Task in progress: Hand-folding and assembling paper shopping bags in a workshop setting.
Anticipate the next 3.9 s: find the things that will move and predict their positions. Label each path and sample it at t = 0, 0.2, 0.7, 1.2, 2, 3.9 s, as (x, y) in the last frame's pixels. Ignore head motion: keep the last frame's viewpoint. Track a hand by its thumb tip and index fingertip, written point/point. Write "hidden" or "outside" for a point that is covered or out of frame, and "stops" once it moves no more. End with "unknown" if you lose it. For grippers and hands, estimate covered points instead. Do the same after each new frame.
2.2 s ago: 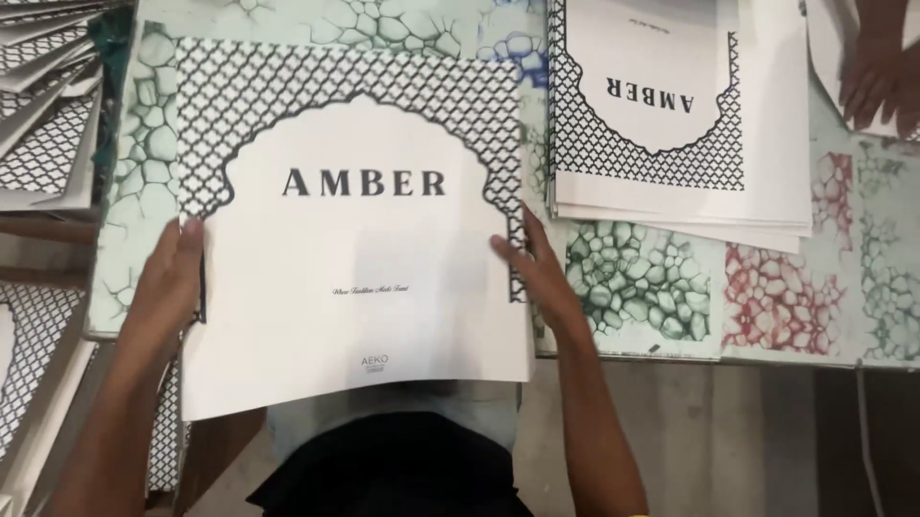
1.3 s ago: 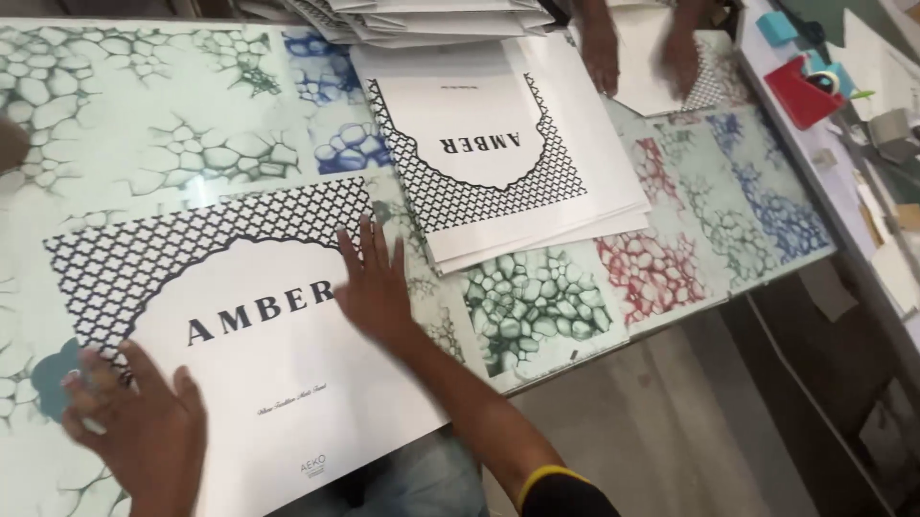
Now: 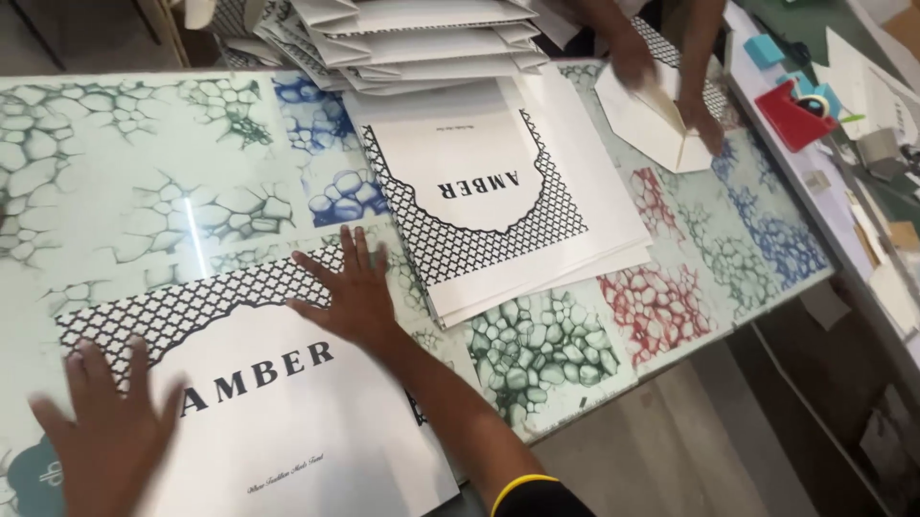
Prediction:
white AMBER paper bag with black lattice pattern: (264, 405) (266, 410) (267, 412) (242, 414) (214, 412) (327, 351)
left hand: (175, 385)/(129, 358) (223, 514)/(180, 480) outside outside/(227, 488) (356, 511)/(306, 470) unknown
right hand: (290, 305)/(292, 252) (290, 308)/(292, 257) (295, 305)/(300, 255) (306, 307)/(319, 262) (314, 296)/(327, 258) (358, 342)/(359, 286)

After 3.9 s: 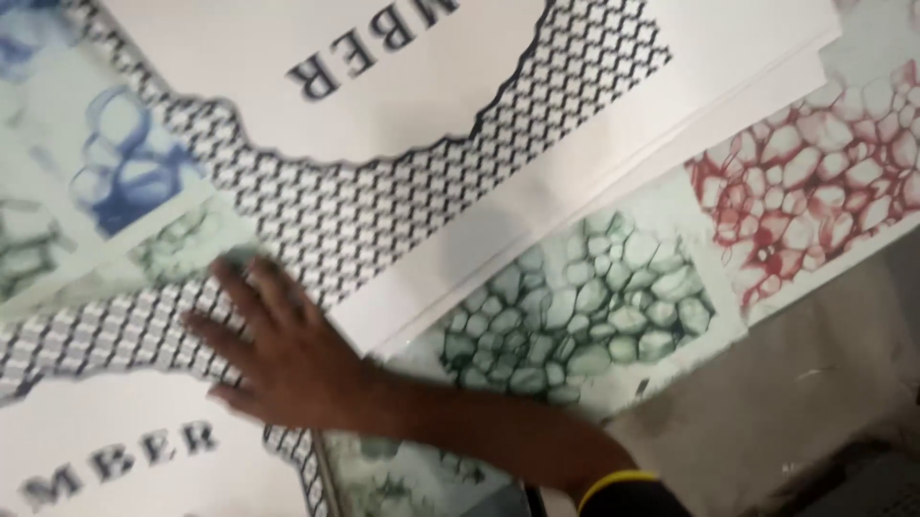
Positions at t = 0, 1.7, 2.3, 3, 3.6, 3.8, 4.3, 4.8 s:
white AMBER paper bag with black lattice pattern: (122, 460) outside outside outside outside outside outside outside
right hand: (210, 398)/(187, 312) (232, 419)/(224, 330) (208, 476)/(202, 405) (206, 494)/(193, 426) (196, 472)/(179, 409) (184, 491)/(167, 426) (185, 493)/(169, 426) outside

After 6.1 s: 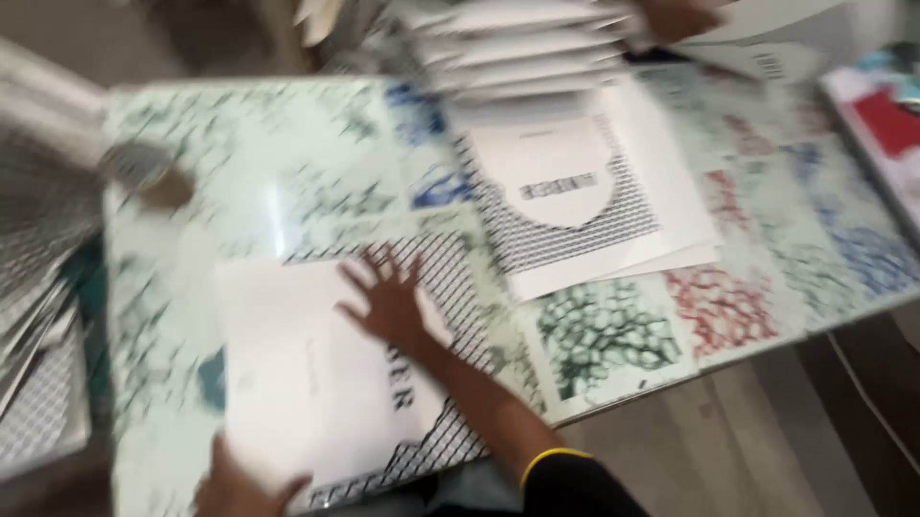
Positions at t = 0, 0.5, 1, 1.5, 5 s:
white AMBER paper bag with black lattice pattern: (355, 366) (370, 351) (370, 367) (365, 362) (359, 347)
left hand: (310, 486)/(239, 418) (287, 443)/(226, 412) (227, 380)/(265, 367) (256, 311)/(280, 302) unknown
right hand: (337, 308)/(341, 264) (361, 346)/(367, 256) (361, 377)/(363, 286) (353, 344)/(353, 258) (381, 416)/(381, 376)

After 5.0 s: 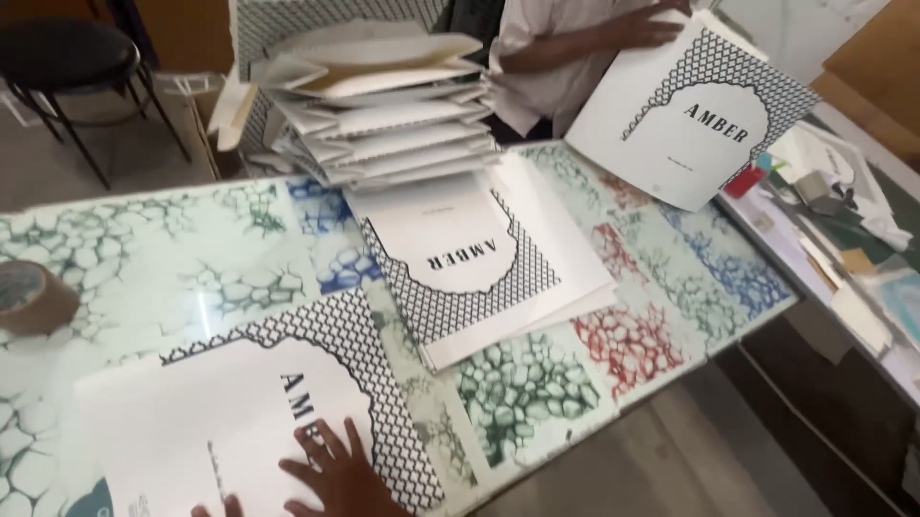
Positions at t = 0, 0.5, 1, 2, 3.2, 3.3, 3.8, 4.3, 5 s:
white AMBER paper bag with black lattice pattern: (259, 428) (260, 425) (259, 426) (260, 421) (252, 425) (255, 419) (273, 415) (260, 425) (269, 402)
right hand: (290, 500)/(287, 455) (285, 479)/(282, 434) (286, 474)/(281, 431) (287, 474)/(283, 430) (284, 474)/(281, 426) (285, 473)/(282, 422) (251, 417)/(244, 322) (263, 420)/(234, 325) (264, 413)/(237, 319)

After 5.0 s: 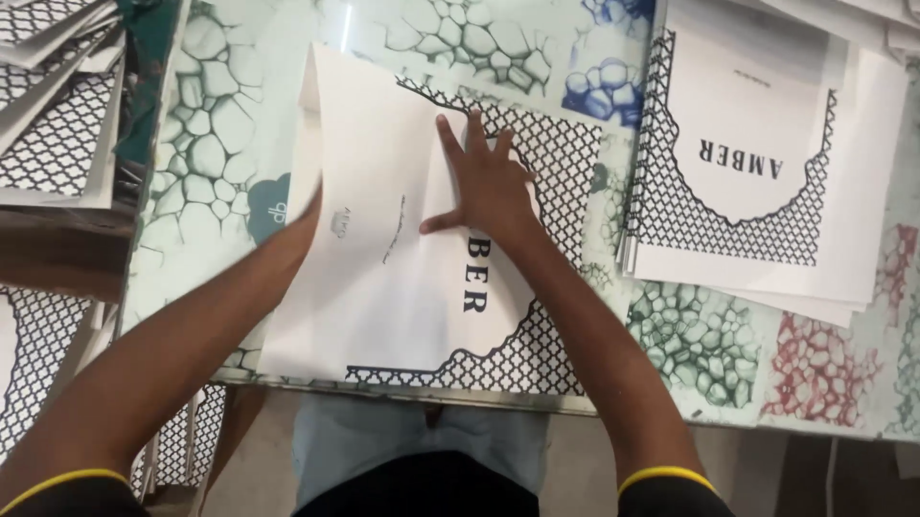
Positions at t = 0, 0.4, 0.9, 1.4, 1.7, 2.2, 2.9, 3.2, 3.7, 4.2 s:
white AMBER paper bag with black lattice pattern: (431, 237) (438, 212) (425, 248) (420, 268) (433, 303) (395, 372) (410, 333) (418, 316) (427, 334) (405, 369)
left hand: (327, 136)/(372, 145) (336, 167)/(379, 185) (408, 227)/(417, 243) (471, 171)/(428, 125) (485, 210)/(431, 160) (456, 316)/(436, 256) (386, 221)/(450, 164) (404, 206)/(448, 177) (406, 259)/(416, 210) (419, 226)/(410, 194)
right hand: (421, 243)/(442, 123) (410, 348)/(422, 226) (396, 368)/(417, 252) (435, 337)/(434, 302) (487, 203)/(488, 140) (437, 246)/(423, 224) (437, 252)/(418, 232) (445, 254)/(435, 231) (446, 248)/(448, 225) (458, 214)/(473, 191)

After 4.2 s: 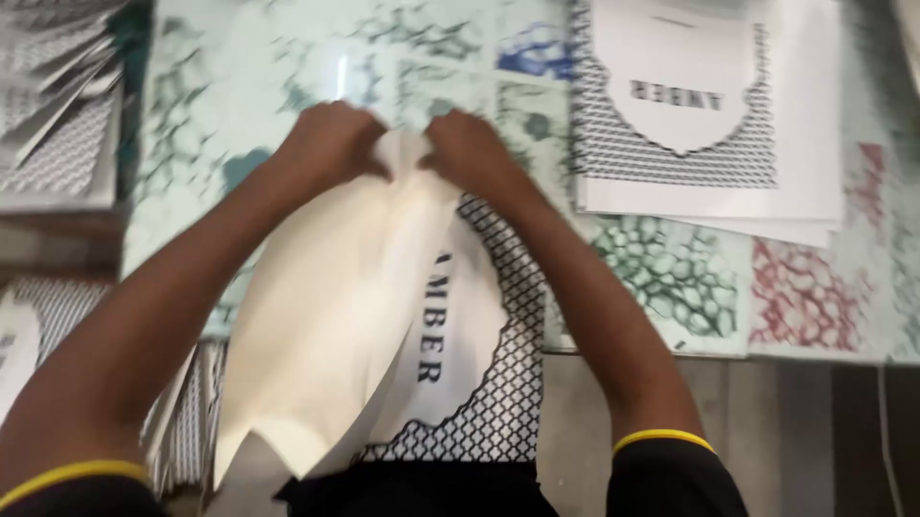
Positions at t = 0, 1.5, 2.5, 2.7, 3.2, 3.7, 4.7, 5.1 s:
white AMBER paper bag with black lattice pattern: (391, 316) (441, 336) (420, 329) (421, 323) (436, 318) (440, 325) (450, 308) (453, 302)
left hand: (385, 181)/(373, 154) (337, 184)/(357, 229) (376, 280)/(388, 220) (398, 264)/(407, 208) (427, 248)/(435, 197) (427, 264)/(446, 208) (445, 236)/(466, 178) (436, 243)/(471, 188)
right hand: (422, 171)/(433, 149) (410, 209)/(407, 196) (395, 214)/(426, 181) (408, 201)/(448, 171) (443, 193)/(489, 169) (458, 198)/(475, 186) (485, 187)/(501, 168) (472, 175)/(506, 158)

